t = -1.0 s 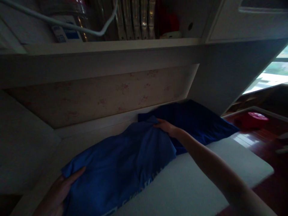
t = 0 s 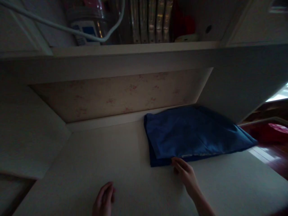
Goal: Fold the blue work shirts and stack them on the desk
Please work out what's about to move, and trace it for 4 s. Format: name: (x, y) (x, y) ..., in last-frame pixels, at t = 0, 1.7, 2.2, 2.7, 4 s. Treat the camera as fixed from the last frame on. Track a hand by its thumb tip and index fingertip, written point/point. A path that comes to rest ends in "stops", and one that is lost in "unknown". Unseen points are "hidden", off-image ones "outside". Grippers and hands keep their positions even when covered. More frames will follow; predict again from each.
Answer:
light blue work shirt with white lettering: (196, 133) (186, 131) (137, 125) (126, 199) (93, 199)
left hand: (113, 185)/(112, 184) (146, 124)/(146, 125) (59, 104)/(81, 103) (61, 214)/outside (47, 153)/(46, 149)
right hand: (173, 161)/(170, 160) (211, 119)/(211, 119) (181, 113)/(177, 110) outside (130, 163)/(131, 155)

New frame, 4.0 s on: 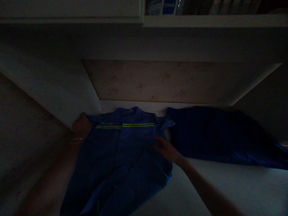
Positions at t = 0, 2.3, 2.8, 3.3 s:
light blue work shirt with white lettering: (122, 162) (128, 142) stops
left hand: (90, 118)/(89, 115) (124, 120)/(124, 116) (124, 120)/(123, 116) unknown
right hand: (156, 144)/(155, 138) (173, 124)/(172, 124) (170, 110)/(171, 110) (221, 152)/(222, 148)

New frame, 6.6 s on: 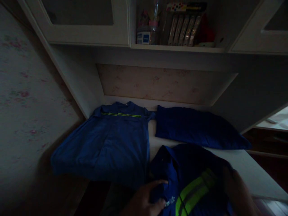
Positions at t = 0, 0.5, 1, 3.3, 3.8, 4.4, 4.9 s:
dark blue shirt with wide reflective stripe: (191, 180) (112, 140) (121, 121) (123, 119) (123, 119) hidden hidden
dark blue shirt with wide reflective stripe: (198, 127) (198, 127) (198, 127) (186, 144) (147, 128) (112, 115) (108, 120)

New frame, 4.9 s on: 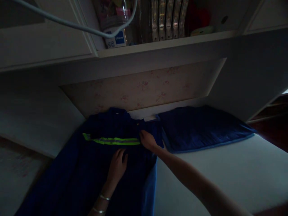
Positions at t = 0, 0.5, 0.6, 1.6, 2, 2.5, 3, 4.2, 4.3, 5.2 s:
dark blue shirt with wide reflective stripe: (99, 168) (109, 152) (109, 152) (109, 152) (109, 152) (109, 152) (109, 152) (109, 152) (109, 152) hidden
navy shirt with thin stripe and gear logo: (205, 127) (207, 127) (207, 127) (217, 148) (225, 154) (211, 154) (214, 164) (87, 160) (96, 158) (116, 154)
left hand: (127, 154)/(127, 149) (147, 170)/(145, 159) (148, 170)/(145, 158) (166, 156)/(166, 150) (222, 168)/(228, 162) (164, 118)/(163, 117) (170, 129)/(165, 126) (14, 115)/(24, 111) (40, 117)/(47, 110) unknown
right hand: (142, 135)/(141, 135) (168, 121)/(169, 119) (163, 119)/(167, 118) (240, 187)/(238, 193) (253, 211)/(242, 206) (243, 148)/(245, 143) outside/(283, 186) (153, 113)/(149, 107) (147, 113)/(145, 109) (166, 122)/(167, 119)

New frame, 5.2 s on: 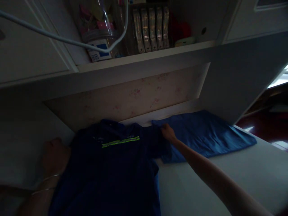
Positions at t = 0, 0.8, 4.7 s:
navy shirt with thin stripe and gear logo: (110, 171) (157, 146) (157, 146)
light blue shirt with thin yellow stripe: (207, 135) (201, 127) hidden
right hand: (162, 128)/(162, 125) (161, 119)/(160, 119) unknown

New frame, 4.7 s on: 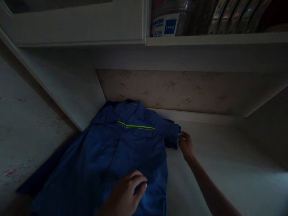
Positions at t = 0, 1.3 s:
left hand: (145, 182)/(150, 181) (162, 172)/(162, 177)

